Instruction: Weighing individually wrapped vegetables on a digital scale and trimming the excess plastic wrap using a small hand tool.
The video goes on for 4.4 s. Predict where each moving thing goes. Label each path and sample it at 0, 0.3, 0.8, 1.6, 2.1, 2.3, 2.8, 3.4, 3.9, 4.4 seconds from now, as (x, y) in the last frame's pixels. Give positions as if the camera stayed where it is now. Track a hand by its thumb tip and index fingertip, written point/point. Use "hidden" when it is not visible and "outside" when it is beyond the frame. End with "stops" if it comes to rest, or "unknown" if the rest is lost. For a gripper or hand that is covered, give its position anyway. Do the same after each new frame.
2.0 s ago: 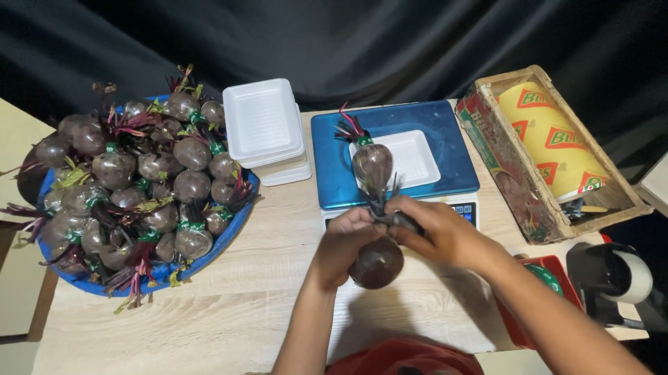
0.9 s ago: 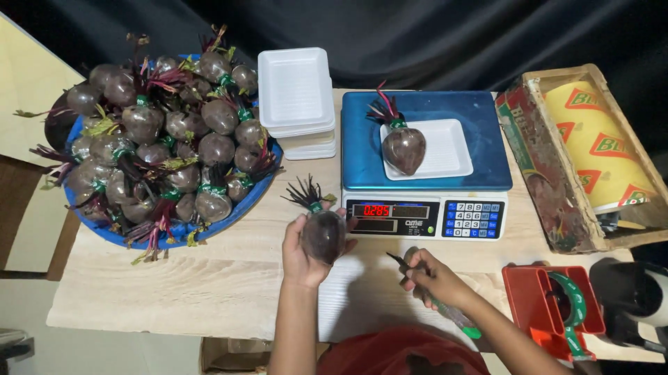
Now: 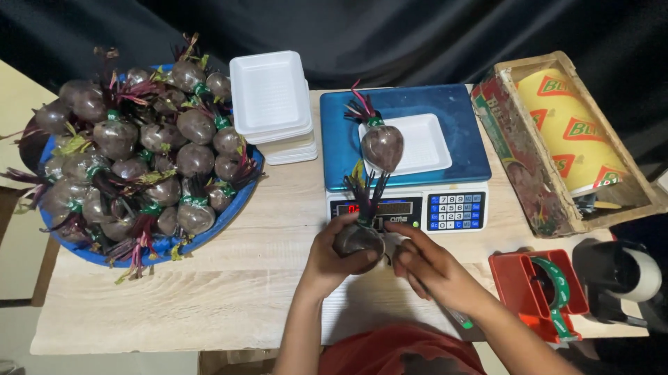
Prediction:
small plastic-wrapped beet: (359, 243) (359, 251) (349, 242) (358, 225) (360, 218) (361, 217) (354, 227) (349, 223) (358, 218) (360, 217)
clear and green utility knife: (438, 295) (426, 288) (423, 283) (437, 273) (429, 262) (436, 268) (434, 261) (444, 295) (432, 264) (439, 257)
left hand: (373, 253)/(359, 218) (374, 270)/(357, 232) (367, 260)/(347, 220) (381, 236)/(354, 203) (390, 235)/(362, 201) (390, 232)/(363, 199) (344, 226)/(341, 196) (329, 217)/(341, 199) (374, 225)/(357, 194) (368, 222)/(353, 194)
right hand: (404, 253)/(385, 227) (399, 253)/(375, 225) (392, 235)/(367, 208) (402, 218)/(376, 195) (394, 208)/(377, 186) (389, 213)/(377, 188) (411, 209)/(398, 191) (410, 255)/(400, 249) (405, 211)/(379, 179) (412, 203)/(380, 177)

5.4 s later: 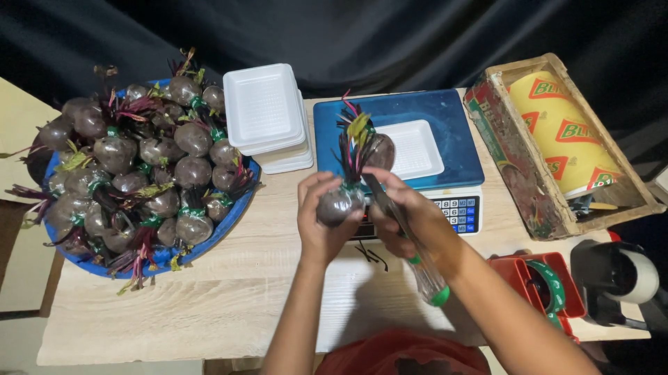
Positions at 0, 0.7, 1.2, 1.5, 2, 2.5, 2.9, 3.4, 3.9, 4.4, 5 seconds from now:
clear and green utility knife: (413, 253) (400, 241) (421, 250) (416, 309) (445, 271) (419, 260) (417, 261) (413, 257) (410, 258) (406, 252) (424, 282)
left hand: (365, 212)/(339, 182) (360, 193)/(341, 168) (314, 196)/(322, 179) (296, 187)/(323, 179) (309, 194)/(340, 187) (346, 210)/(339, 184) (358, 212)/(334, 184) (352, 211)/(334, 184) (359, 212)/(333, 184) (357, 209)/(336, 186) (309, 197)/(328, 192)
right hand: (393, 191)/(362, 170) (371, 178)/(357, 155) (396, 198)/(385, 176) (380, 272)/(377, 263) (423, 217)/(399, 200) (392, 197)/(365, 172) (395, 193)/(365, 170) (393, 191)/(364, 174) (385, 190)/(360, 173) (376, 194)/(364, 173) (398, 235)/(386, 219)

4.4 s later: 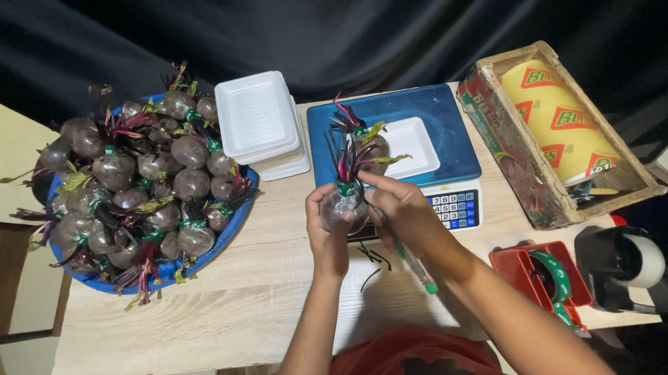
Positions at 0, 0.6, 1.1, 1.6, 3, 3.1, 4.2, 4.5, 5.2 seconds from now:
small plastic-wrapped beet: (343, 209) (329, 213) (332, 226) (340, 226) (341, 222) (341, 222) (364, 248) (343, 247) (350, 245)
clear and green utility knife: (404, 250) (426, 279) (433, 288) (428, 258) (408, 273) (408, 274) (423, 306) (432, 299) (439, 306)
left hand: (353, 210)/(331, 189) (306, 201)/(324, 195) (304, 210)/(340, 209) (312, 206)/(345, 205) (324, 222)/(331, 197) (323, 223)/(325, 197) (350, 233)/(355, 223) (322, 229)/(337, 224) (331, 219)/(356, 214)
right hand: (371, 194)/(358, 174) (397, 233)/(385, 217) (392, 248)/(377, 242) (388, 214)/(364, 203) (379, 213)/(354, 192) (377, 214)/(359, 194) (390, 239)/(381, 213) (407, 261)/(393, 246) (409, 249)/(381, 225)

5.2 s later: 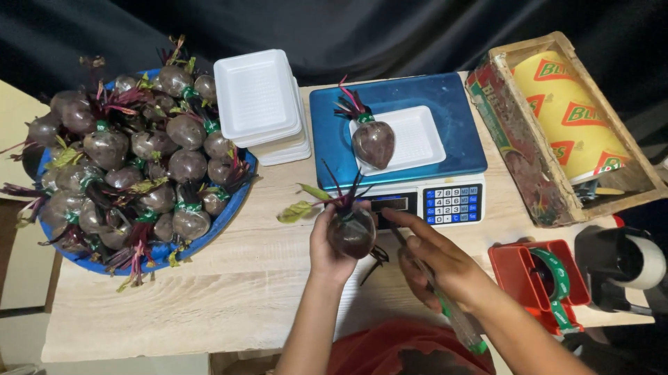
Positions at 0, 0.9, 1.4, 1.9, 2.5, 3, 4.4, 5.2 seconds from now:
small plastic-wrapped beet: (351, 232) (369, 211) (372, 206) (371, 212) (351, 217) (351, 220) (368, 213) (401, 229)
clear and green utility knife: (440, 298) (425, 265) (424, 255) (423, 249) (428, 283) (427, 292) (409, 250) (430, 270)
left hand: (332, 205)/(357, 201) (362, 189)/(364, 176) (360, 178)/(362, 176) (357, 180)/(366, 177) (328, 191)/(362, 198) (322, 192)/(372, 194) (360, 203)/(362, 187) (420, 234)/(407, 206)
right hand: (412, 238)/(384, 213) (401, 195)/(375, 171) (401, 186)/(382, 169) (392, 187)/(377, 169) (400, 234)/(385, 231) (391, 254)/(386, 252) (407, 248)/(404, 227) (406, 207)/(415, 202)

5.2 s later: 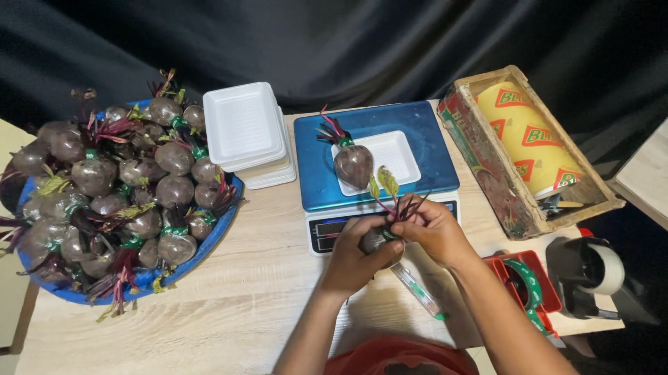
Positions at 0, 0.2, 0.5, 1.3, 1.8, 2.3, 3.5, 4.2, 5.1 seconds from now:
small plastic-wrapped beet: (382, 245) (383, 244) (387, 228) (389, 215) (392, 162) stops
left hand: (400, 250)/(388, 223) (400, 234)/(391, 220) (405, 214)/(401, 203) (394, 168)/(389, 162) (377, 118)/(371, 110) (364, 105)/(341, 91) (206, 228)/(204, 238) (181, 283)/(178, 310) (253, 238)/(249, 240)
right hand: (386, 224)/(394, 219) (386, 219)/(392, 216) (397, 192)/(398, 181) (396, 229)/(397, 189) (383, 164)/(403, 148) (388, 162)/(408, 146) (497, 170)/(493, 164) (514, 200)/(520, 186) (457, 216)/(458, 200)

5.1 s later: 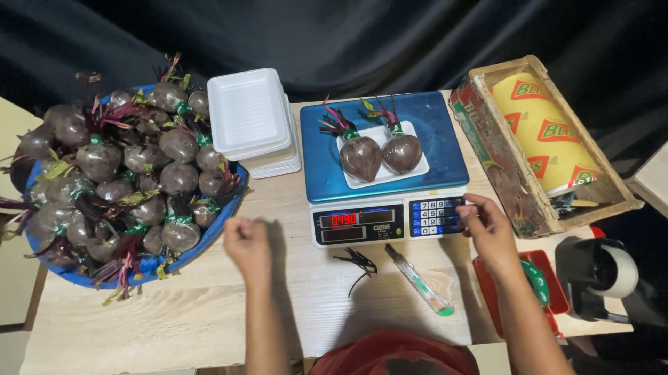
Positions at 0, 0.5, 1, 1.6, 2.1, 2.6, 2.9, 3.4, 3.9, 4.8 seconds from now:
large plastic-wrapped beet: (360, 158) (360, 158) (357, 156) (349, 169) (341, 195) (352, 214) (357, 218) (338, 202) (314, 252) (339, 220)
clear and green utility knife: (420, 281) (420, 281) (420, 281) (414, 277) (412, 280) (439, 240) (414, 212) (411, 214) (405, 291) (397, 284)
left hand: (256, 226)/(252, 228) (339, 162)/(322, 145) (380, 155)/(338, 151) (359, 190)/(321, 150) (346, 214)/(326, 173) (374, 240)/(345, 188) (378, 242)/(351, 193) (358, 224)/(323, 176) (336, 268)/(308, 227) (360, 238)/(321, 197)
right hand: (466, 211)/(468, 195) (460, 229)/(458, 215) (427, 245)/(420, 231) (398, 269)/(398, 266) (396, 278)/(393, 258) (420, 227)/(406, 200) (379, 198)/(387, 192) (384, 208)/(385, 196) (379, 275)/(375, 264) (370, 228)/(347, 193)

